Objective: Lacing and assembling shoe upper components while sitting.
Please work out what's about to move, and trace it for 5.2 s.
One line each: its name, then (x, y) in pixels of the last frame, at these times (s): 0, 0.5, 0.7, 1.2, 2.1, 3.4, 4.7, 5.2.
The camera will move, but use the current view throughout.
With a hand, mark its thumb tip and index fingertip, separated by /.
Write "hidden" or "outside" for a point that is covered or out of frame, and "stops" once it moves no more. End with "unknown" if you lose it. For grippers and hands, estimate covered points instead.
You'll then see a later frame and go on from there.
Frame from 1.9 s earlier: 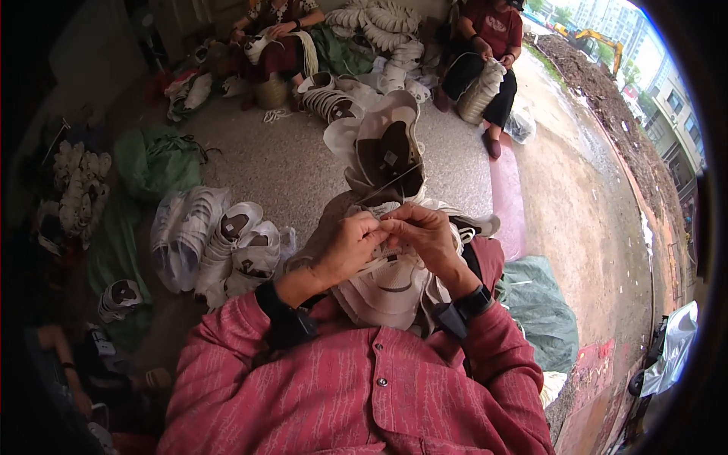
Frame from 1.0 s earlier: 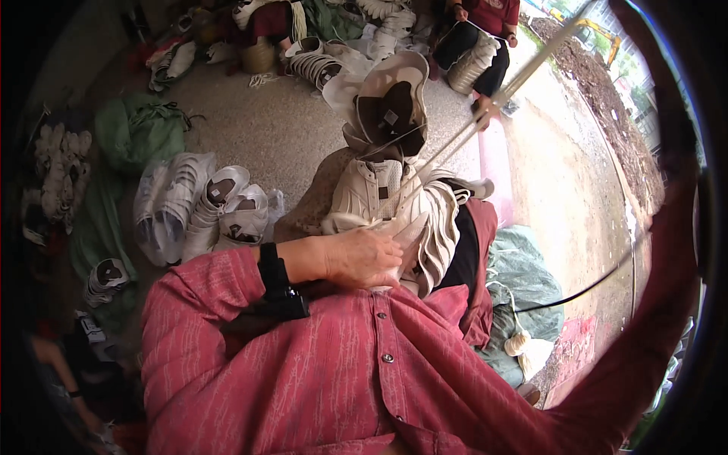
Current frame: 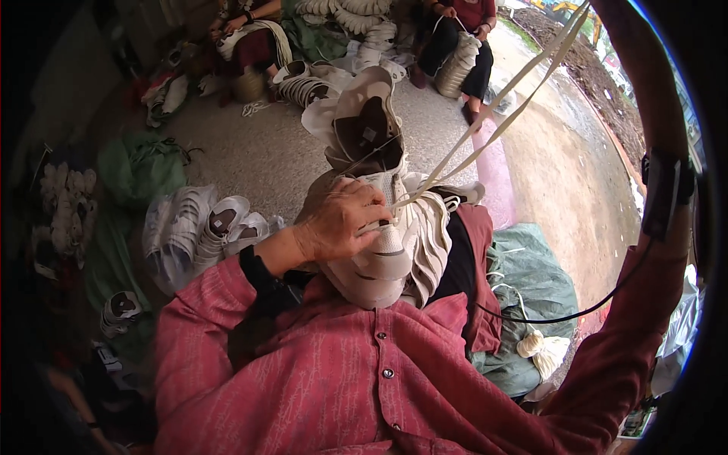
white flat shoelace: (495, 119) (383, 207) (381, 205) (396, 208) (375, 186) (385, 179) (534, 180) (524, 195)
cream mesh shoe upper: (373, 245) (368, 246) (366, 246) (368, 242) (365, 229) (359, 224) (373, 244) (369, 246)
left hand: (378, 234)/(384, 219) (380, 256)/(371, 207) (385, 260)/(371, 209) (382, 259)/(368, 210) (375, 313)/(392, 283) (365, 291)/(379, 270) (366, 226)/(369, 209) (367, 223)/(368, 209)

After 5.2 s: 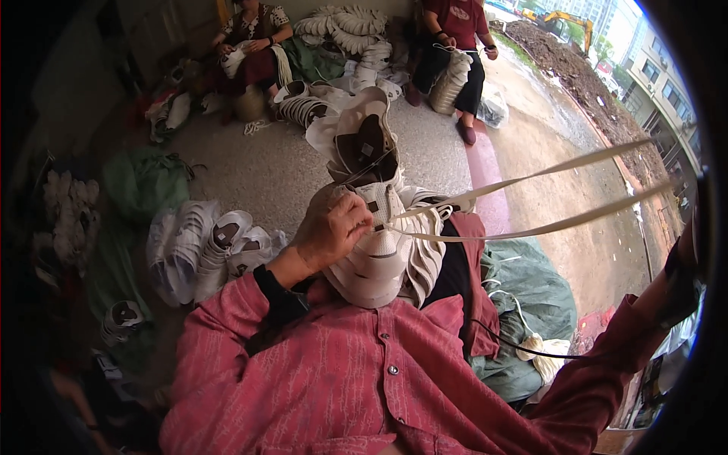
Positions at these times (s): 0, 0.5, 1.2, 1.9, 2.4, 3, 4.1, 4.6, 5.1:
white flat shoelace: (512, 199) (527, 178) (516, 164) (514, 155) (453, 196) (376, 216) (385, 193) (408, 149) (423, 120)
cream mesh shoe upper: (370, 250) (373, 252) (374, 251) (371, 251) (372, 250) (362, 246) (362, 246) (368, 235) (361, 235)
left hand: (367, 230)/(368, 216) (375, 240)/(371, 235) (361, 249)/(362, 229) (370, 229)/(372, 220) (358, 231)/(358, 215) (373, 149)/(379, 146) (335, 164)/(335, 161) (395, 312)/(407, 287) (380, 276)/(386, 261)

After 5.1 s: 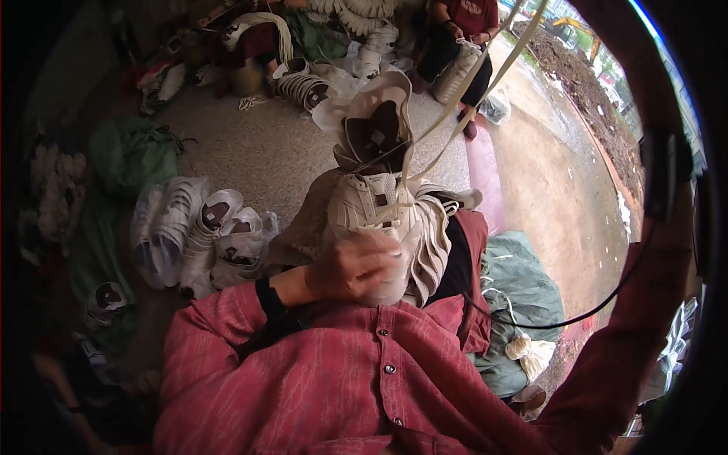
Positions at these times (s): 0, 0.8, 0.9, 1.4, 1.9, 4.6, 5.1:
white flat shoelace: (455, 114) (404, 202) (417, 190) (392, 217) (408, 207) hidden hidden
cream mesh shoe upper: (369, 227) (377, 237) (379, 237) (377, 243) (377, 243) (367, 230) (375, 242)
left hand: (386, 274)/(395, 259) (371, 231)/(369, 227) (373, 234)/(368, 230) (392, 258)/(388, 203) (392, 261)/(382, 199) (361, 237)/(367, 237) (374, 225)/(380, 221)

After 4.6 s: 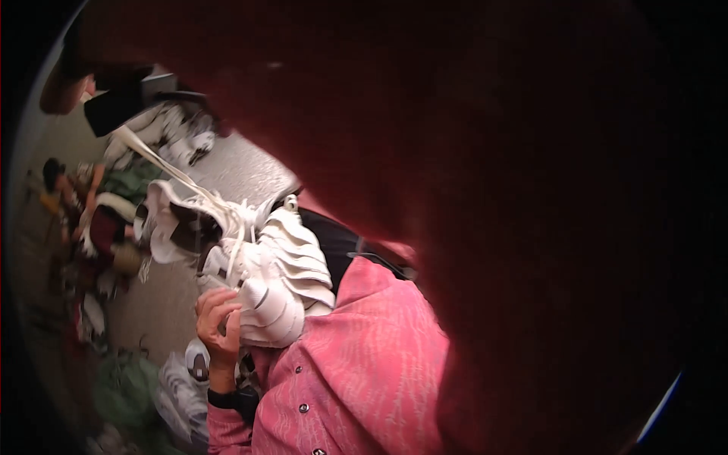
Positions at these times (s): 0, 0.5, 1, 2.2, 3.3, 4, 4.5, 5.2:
white flat shoelace: hidden hidden hidden (212, 254) (247, 281) (249, 261) (260, 259) (251, 268)
cream mesh shoe upper: (253, 293) (271, 291) (274, 290) (272, 298) (266, 294) (272, 296) (277, 299) (279, 297)
left hand: (234, 313)/(236, 309) (233, 297)/(233, 291) (276, 294)/(271, 289) (171, 210)/(206, 212) (152, 398)/(158, 390) (234, 305)/(223, 294) (241, 293)/(233, 280) (235, 275)/(233, 272)

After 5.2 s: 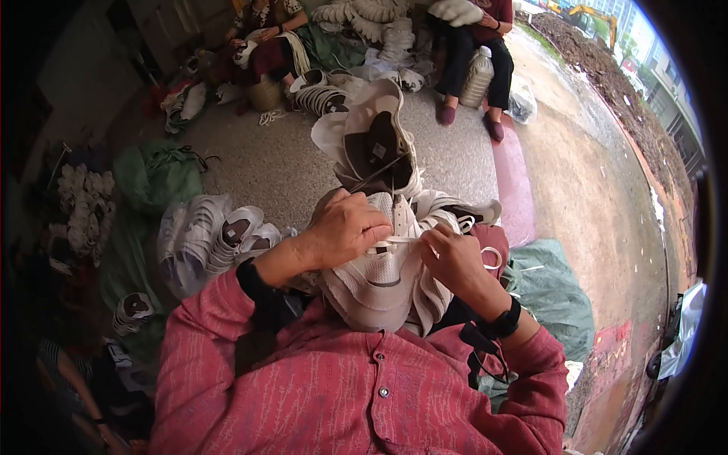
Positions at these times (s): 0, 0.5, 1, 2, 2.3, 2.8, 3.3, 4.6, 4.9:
white flat shoelace: (400, 240) (379, 268) (366, 234) (371, 274) (369, 252) (407, 234) (399, 234) (394, 250) (401, 254)
left hand: (387, 235)/(385, 229) (383, 253)/(366, 243) (330, 159)/(329, 211) (379, 240)/(370, 231) (368, 230)/(347, 228) (359, 238)/(342, 234) (385, 230)/(385, 222) (388, 246)/(390, 241) (388, 249)/(392, 242)
right hand: (424, 250)/(425, 240) (390, 325)/(387, 316) (387, 290)/(381, 280) (385, 290)/(378, 278) (396, 280)/(392, 272) (470, 206)/(479, 207) (420, 225)/(418, 220) (406, 240)/(397, 214) (409, 252)/(399, 220)

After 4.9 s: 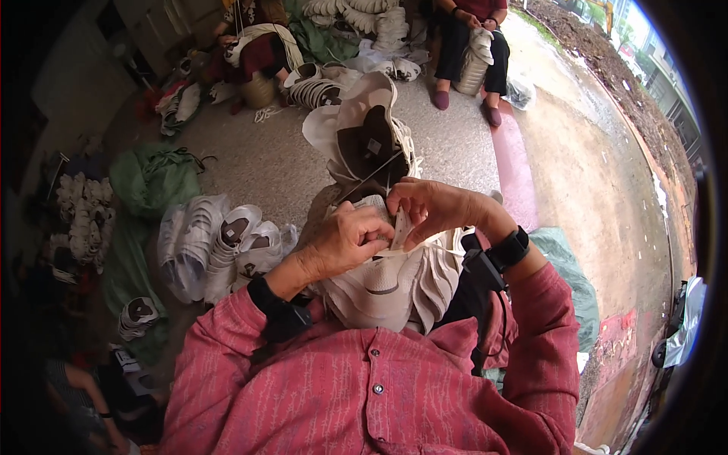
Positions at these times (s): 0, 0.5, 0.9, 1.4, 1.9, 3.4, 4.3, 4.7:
white flat shoelace: (398, 251) (394, 259) (384, 250) (392, 254) (328, 199) (379, 251) (355, 208) (373, 239)
left hand: (385, 246)/(388, 239) (390, 249)/(392, 244) (360, 217)/(362, 215) (393, 249)/(397, 240) (218, 128)/(214, 128) (380, 240)/(366, 239) (292, 171)/(296, 168) (378, 253)/(372, 240)
right hand: (407, 249)/(396, 216) (405, 253)/(407, 224) (407, 250)/(406, 220) (406, 252)/(408, 221) (411, 244)/(409, 224) (428, 235)/(422, 233) (418, 238)/(413, 238) (384, 226)/(386, 213)

